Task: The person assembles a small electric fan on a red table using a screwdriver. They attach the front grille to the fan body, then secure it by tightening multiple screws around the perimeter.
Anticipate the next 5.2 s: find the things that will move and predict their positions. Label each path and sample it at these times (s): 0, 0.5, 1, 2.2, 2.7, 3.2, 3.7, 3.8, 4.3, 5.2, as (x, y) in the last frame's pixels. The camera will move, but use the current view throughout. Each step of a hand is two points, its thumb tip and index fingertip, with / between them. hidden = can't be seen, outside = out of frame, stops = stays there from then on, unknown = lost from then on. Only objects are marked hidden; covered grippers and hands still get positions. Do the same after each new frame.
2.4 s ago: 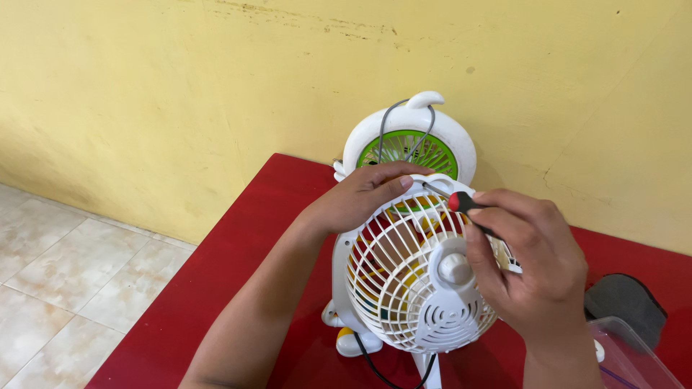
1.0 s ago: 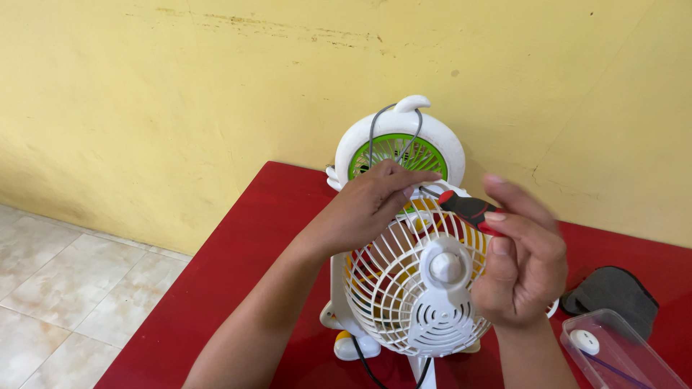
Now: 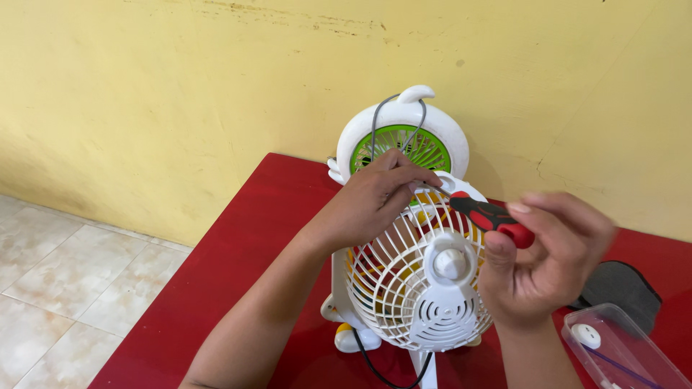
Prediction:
red and black screwdriver: (476, 210) (474, 206) (468, 200) stops
right hand: (487, 234)/(522, 209) (510, 238)/(539, 222) (517, 227)/(502, 211) (483, 223)/(519, 218) (488, 221)/(510, 207) (491, 223)/(506, 211) (484, 230)/(512, 222) (489, 226)/(513, 224) (490, 224)/(517, 220) (499, 227)/(495, 217)

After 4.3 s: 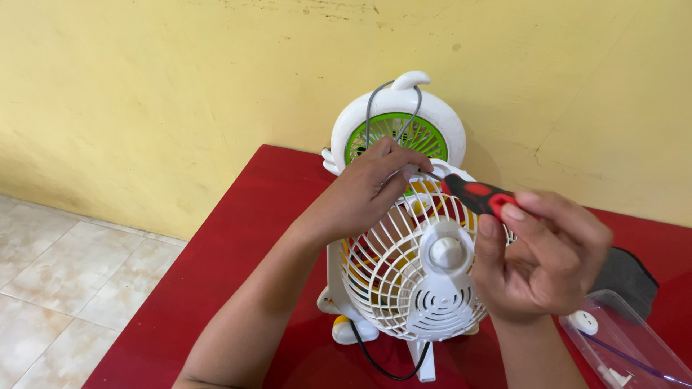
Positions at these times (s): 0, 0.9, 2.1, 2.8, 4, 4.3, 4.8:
right hand: (489, 215)/(517, 211) (498, 218)/(494, 208) (489, 215)/(519, 218) (505, 212)/(551, 217) (490, 220)/(529, 226) (489, 221)/(522, 225) (492, 215)/(524, 225)

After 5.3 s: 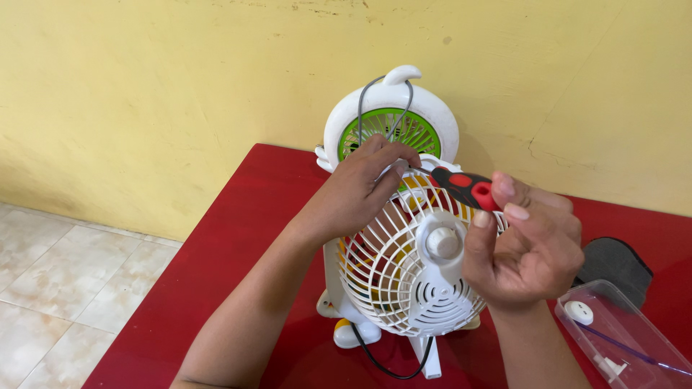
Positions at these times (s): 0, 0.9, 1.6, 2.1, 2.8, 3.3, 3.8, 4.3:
red and black screwdriver: (455, 184) (454, 187) (457, 184) (462, 186) (461, 187) (453, 189) (449, 191) (446, 196)
left hand: (403, 168)/(414, 164) (401, 173)/(421, 165) (403, 172)/(423, 163) (402, 172)/(421, 163) (403, 172)/(423, 164) (406, 176)/(424, 168) (403, 182)/(428, 167) (405, 179)/(422, 172)
right hand: (486, 206)/(520, 205) (479, 207)/(525, 217) (488, 210)/(502, 193) (502, 209)/(519, 208) (512, 215)/(503, 210) (478, 211)/(486, 206) (467, 210)/(490, 201) (450, 219)/(472, 199)

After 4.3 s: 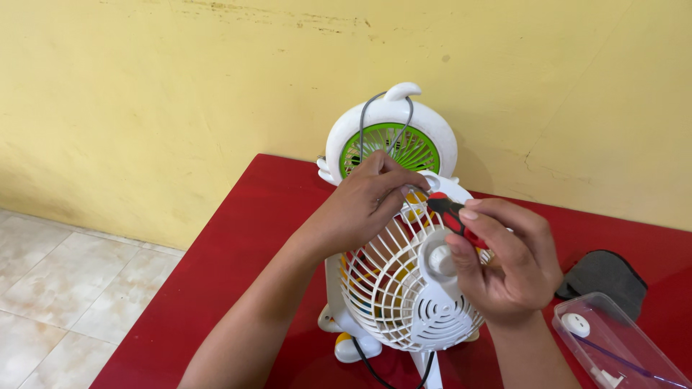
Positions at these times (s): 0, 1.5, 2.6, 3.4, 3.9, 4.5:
red and black screwdriver: (447, 210) (453, 208) (449, 211) (450, 208) (458, 209) (470, 216)
right hand: (451, 232)/(472, 213) (458, 235)/(498, 216) (454, 230)/(486, 214) (459, 221)/(478, 202) (467, 230)/(479, 207) (474, 226)/(498, 191)

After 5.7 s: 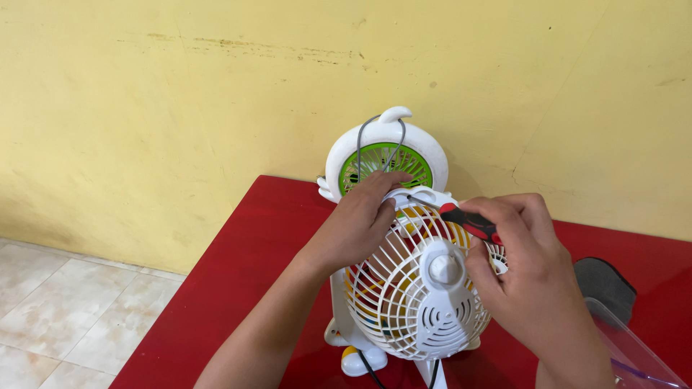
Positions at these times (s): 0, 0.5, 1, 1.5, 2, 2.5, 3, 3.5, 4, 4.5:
red and black screwdriver: (462, 218) (467, 211) (469, 206) (519, 208) (395, 265) (390, 277) (388, 275) (376, 301) (380, 286) (390, 296)
white and yellow desk fan: (413, 281) (416, 279) (416, 277) (420, 280) (417, 278) (419, 275) (421, 275) (421, 278) (419, 266) (420, 270)
left hand: (392, 201)/(408, 179) (393, 198)/(406, 182) (394, 197)/(407, 181) (397, 200)/(406, 186) (395, 195)/(406, 183) (391, 201)/(406, 183) (391, 205)/(409, 180) (390, 209)/(399, 184) (348, 262)/(347, 221) (351, 273)/(345, 228)
right hand: (469, 242)/(469, 203) (469, 228)/(486, 195) (483, 223)/(499, 195) (542, 223)/(552, 208) (422, 289)/(416, 266) (414, 317)/(401, 292) (410, 313)/(392, 288) (361, 335)/(375, 297) (368, 315)/(379, 276) (383, 317)/(393, 281)

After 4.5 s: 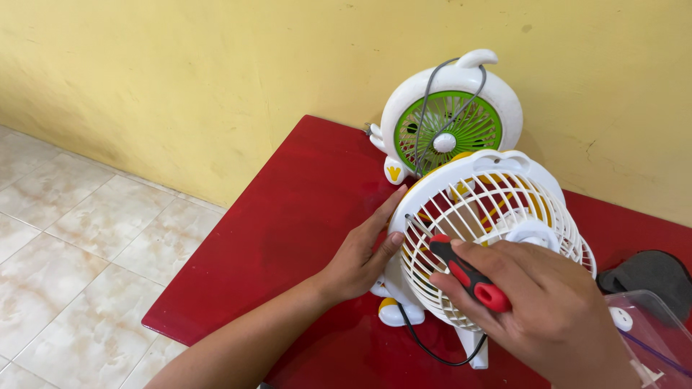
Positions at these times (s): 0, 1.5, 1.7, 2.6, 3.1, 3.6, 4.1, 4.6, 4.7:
red and black screwdriver: (454, 261) (429, 247) (427, 242) (437, 237) (428, 245) (420, 236) (404, 234) (400, 228) (431, 224)
right hand: (441, 282)/(462, 246) (457, 292)/(434, 252) (449, 284)/(432, 254) (433, 247)/(452, 211) (446, 274)/(424, 232) (428, 263)/(423, 229) (421, 267)/(408, 232) (427, 269)/(410, 233) (434, 243)/(439, 202)

